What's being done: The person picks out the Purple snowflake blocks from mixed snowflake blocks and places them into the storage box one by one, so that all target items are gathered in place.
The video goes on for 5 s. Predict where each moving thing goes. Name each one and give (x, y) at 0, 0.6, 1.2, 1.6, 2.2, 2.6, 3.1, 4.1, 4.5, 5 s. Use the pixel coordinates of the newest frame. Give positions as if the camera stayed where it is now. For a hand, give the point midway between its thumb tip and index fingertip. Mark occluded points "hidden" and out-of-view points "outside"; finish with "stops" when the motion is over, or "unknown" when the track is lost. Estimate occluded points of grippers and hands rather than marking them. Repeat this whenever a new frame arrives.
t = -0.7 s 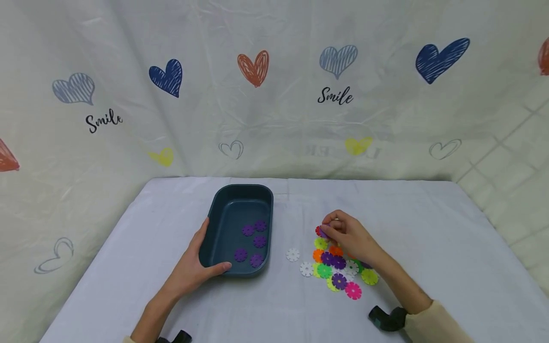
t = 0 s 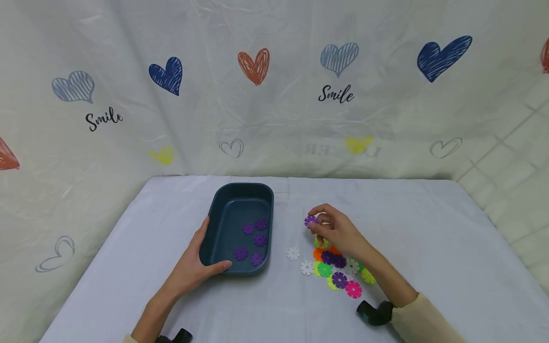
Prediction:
purple snowflake block: (311, 222) (301, 220) (294, 218) (288, 217) (279, 217) (270, 222) (263, 225) (251, 231) (249, 230) (249, 244)
right hand: (316, 223) (306, 223) (298, 221) (293, 219) (284, 218) (275, 222) (267, 226) (256, 232) (253, 233) (250, 232)

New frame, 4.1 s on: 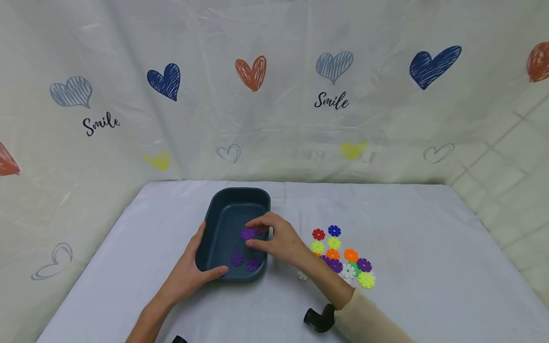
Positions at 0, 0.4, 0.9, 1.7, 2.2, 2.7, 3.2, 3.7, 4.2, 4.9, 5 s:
purple snowflake block: (248, 234) (246, 234) (247, 247) stops
right hand: (253, 236) (250, 237) (247, 236) (263, 231) (272, 231) (279, 232) (285, 234) (294, 233) (306, 236) (318, 239) (320, 239)

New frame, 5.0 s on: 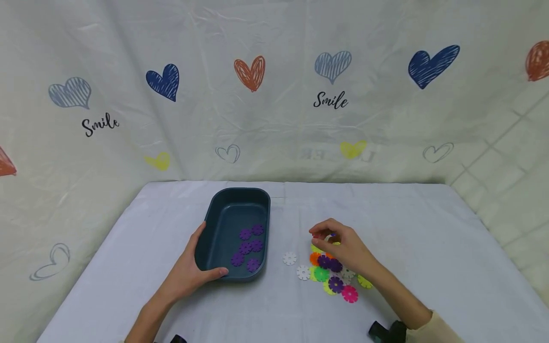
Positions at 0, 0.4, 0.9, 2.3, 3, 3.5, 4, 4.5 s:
purple snowflake block: (335, 266) (335, 266) (335, 266) (335, 264) (333, 259) (332, 251) (332, 246) (329, 240)
right hand: (319, 239) (326, 240) (332, 247) (332, 265) (331, 263) (332, 254) (332, 250) (331, 244)

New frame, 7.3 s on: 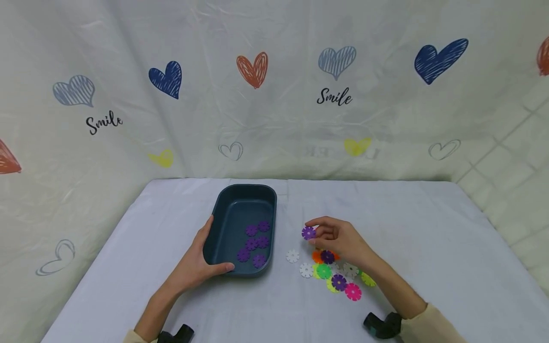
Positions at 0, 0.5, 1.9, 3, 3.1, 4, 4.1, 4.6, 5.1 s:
purple snowflake block: (309, 232) (303, 230) (287, 226) (271, 229) (269, 229) (261, 228) (259, 228) (254, 227) (249, 228)
right hand: (315, 236) (310, 235) (293, 230) (276, 231) (275, 231) (266, 229) (264, 229) (259, 229) (254, 229)

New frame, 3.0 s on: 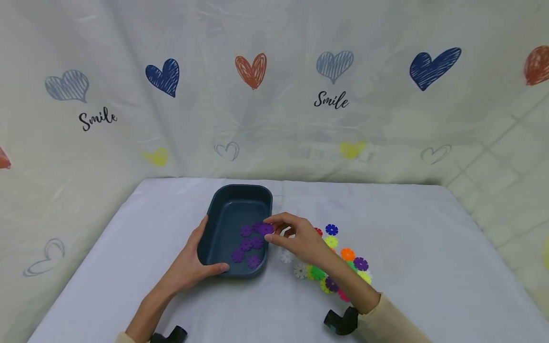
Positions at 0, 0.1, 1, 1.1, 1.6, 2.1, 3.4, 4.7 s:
purple snowflake block: (267, 230) (266, 230) (257, 228) (255, 228) (251, 227) (245, 228) (238, 224) (231, 240)
right hand: (272, 231) (271, 231) (262, 230) (261, 230) (255, 229) (250, 230) (242, 226) (254, 224)

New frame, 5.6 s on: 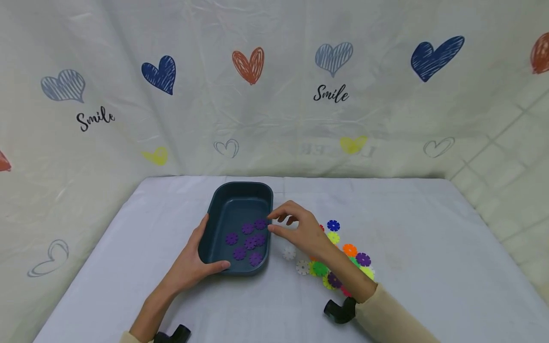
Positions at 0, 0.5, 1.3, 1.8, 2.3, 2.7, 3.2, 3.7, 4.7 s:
purple snowflake block: (324, 254) (324, 254) (324, 254) (324, 254) (324, 254) (324, 254) (324, 254) (322, 252) (321, 242)
right hand: (275, 225) (283, 227) (299, 230) (309, 232) (315, 236) (322, 244) (329, 251) (330, 255) (326, 246)

